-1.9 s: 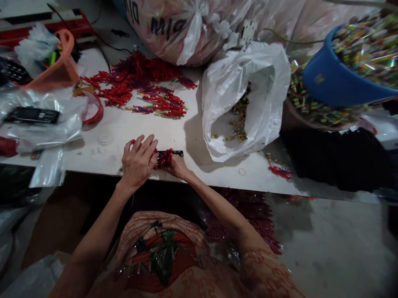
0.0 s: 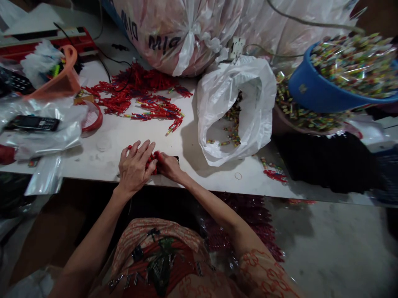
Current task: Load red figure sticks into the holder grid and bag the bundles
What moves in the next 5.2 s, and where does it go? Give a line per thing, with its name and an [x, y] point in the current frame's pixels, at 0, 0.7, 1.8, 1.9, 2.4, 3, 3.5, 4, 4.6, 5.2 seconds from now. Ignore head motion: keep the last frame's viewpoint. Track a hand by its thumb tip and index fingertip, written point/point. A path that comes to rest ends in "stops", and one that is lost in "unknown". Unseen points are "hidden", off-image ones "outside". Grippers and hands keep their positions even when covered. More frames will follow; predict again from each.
red figure stick: [176, 123] [174, 133] hidden hidden hidden hidden hidden hidden hidden hidden
red figure stick: hidden hidden hidden hidden [162, 138] [161, 135] [157, 163] hidden hidden hidden
red figure stick: hidden hidden hidden hidden [151, 142] [151, 142] [151, 142] [151, 142] [159, 156] hidden
left hand: [154, 159]/[156, 145] [154, 159]/[158, 149] [146, 157]/[150, 144] [145, 157]/[149, 144] [142, 160]/[148, 147] [143, 160]/[147, 148] [143, 160]/[147, 147] [147, 160]/[145, 144] [147, 162]/[144, 146] [149, 162]/[152, 149]
right hand: [157, 165]/[155, 162] [173, 145]/[173, 140] [167, 116]/[168, 104] [167, 116]/[170, 105] [172, 139]/[175, 135] [172, 130]/[167, 129] [152, 173]/[151, 170] [164, 138]/[160, 138] [151, 164]/[154, 162] [158, 153]/[160, 150]

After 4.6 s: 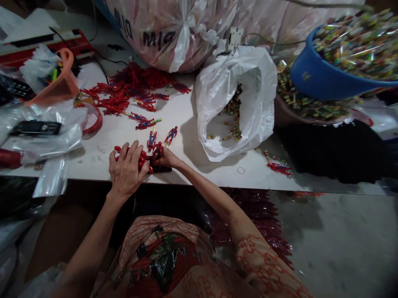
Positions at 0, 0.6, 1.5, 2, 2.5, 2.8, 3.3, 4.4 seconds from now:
black holder grid: [158, 166] [157, 163] [158, 165] [157, 164] [153, 162] [150, 162] [153, 161] [154, 160]
red figure stick: [171, 135] [171, 133] [157, 138] [151, 152] hidden hidden hidden hidden
red figure stick: [152, 140] [152, 140] [152, 140] [152, 140] [157, 133] [156, 155] hidden hidden
left hand: [147, 161]/[144, 145] [149, 160]/[152, 148] [147, 161]/[150, 152] [148, 159]/[151, 144] [143, 157]/[146, 143] [145, 158]/[146, 144] [148, 157]/[144, 141] [145, 157]/[149, 145]
right hand: [152, 163]/[155, 160] [159, 152]/[160, 149] [155, 156]/[153, 152] [152, 151]/[150, 150] [162, 153]/[161, 149] [152, 169]/[151, 166] [158, 122]/[154, 124] [145, 128]/[141, 126]

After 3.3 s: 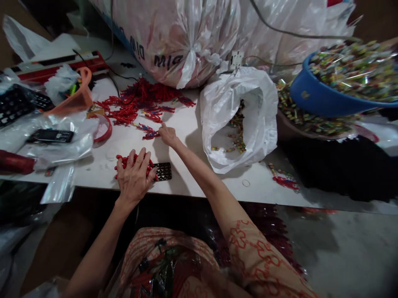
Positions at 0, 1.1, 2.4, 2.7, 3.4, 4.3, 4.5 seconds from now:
red figure stick: [145, 128] [146, 127] [165, 153] [158, 153] hidden hidden hidden
red figure stick: hidden hidden hidden [154, 114] hidden [165, 150] [166, 159]
left hand: [155, 167]/[152, 152] [153, 167]/[156, 155] [153, 171]/[158, 162] [153, 171]/[159, 161] [153, 168]/[158, 157] stops
right hand: [165, 133]/[160, 134] [152, 138]/[148, 136] [158, 166]/[160, 165] [157, 166]/[158, 166] unknown

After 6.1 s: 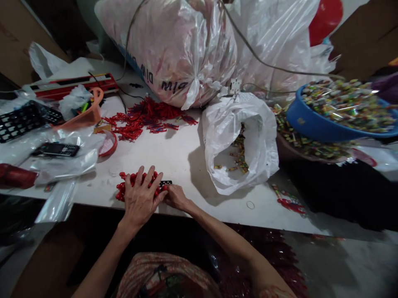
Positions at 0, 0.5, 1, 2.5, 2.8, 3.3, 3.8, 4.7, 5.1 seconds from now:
black holder grid: [165, 185] [166, 187] [167, 188] [153, 192] stops
bunch of red figures: [160, 124] [160, 124] [163, 120] hidden [174, 166] [182, 172] stops
red figure stick: hidden hidden hidden hidden hidden hidden [173, 189] [182, 200] [187, 200]
left hand: [163, 188]/[162, 173] [165, 190]/[169, 182] [169, 192]/[169, 181] [144, 192]/[152, 181] [181, 193]/[187, 185] [172, 176]/[176, 171] [175, 188]/[167, 188] [179, 194]/[172, 187] [186, 184]/[189, 181]
right hand: [163, 198]/[161, 196] [169, 124]/[174, 119] [166, 121]/[169, 112] unknown

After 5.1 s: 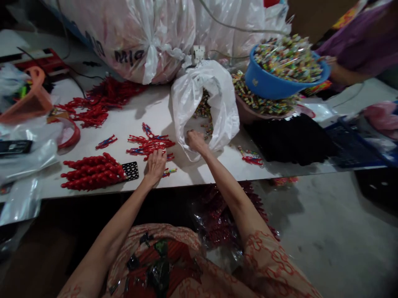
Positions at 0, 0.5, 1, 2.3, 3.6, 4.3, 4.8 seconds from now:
red figure stick: [163, 156] [166, 165] [166, 176] [159, 176] hidden hidden hidden
red figure stick: hidden hidden hidden [154, 149] [166, 170] [159, 176] [159, 176]
left hand: [163, 159]/[166, 156] [170, 165]/[169, 166] [169, 177]/[171, 178] [156, 155]/[157, 153] [170, 168]/[171, 169] [141, 151]/[144, 149] [158, 155]/[158, 157]
right hand: [190, 138]/[187, 136] [171, 159]/[175, 158] [168, 168]/[170, 167] unknown

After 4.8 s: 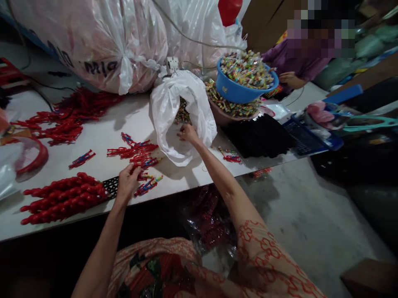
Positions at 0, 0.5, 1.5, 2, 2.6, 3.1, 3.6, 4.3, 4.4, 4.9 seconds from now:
red figure stick: [138, 168] [149, 174] [151, 180] [161, 189] [157, 195] [150, 194] [145, 188] [145, 188] [145, 188] hidden
red figure stick: hidden hidden hidden hidden hidden hidden hidden hidden [135, 154] [151, 182]
small candy stick: hidden hidden [159, 169] [162, 175] [165, 182] [161, 183] [161, 171] [162, 169] [163, 166] [155, 177]
left hand: [141, 166]/[142, 168] [157, 172]/[155, 174] [157, 181]/[156, 186] [165, 191]/[163, 195] [163, 197]/[164, 200] [156, 193]/[160, 192] [141, 166]/[145, 163] [139, 155]/[141, 150] [140, 155]/[142, 154] [155, 183]/[155, 187]
right hand: [180, 136]/[180, 134] [173, 147]/[176, 145] [154, 176]/[162, 175] unknown

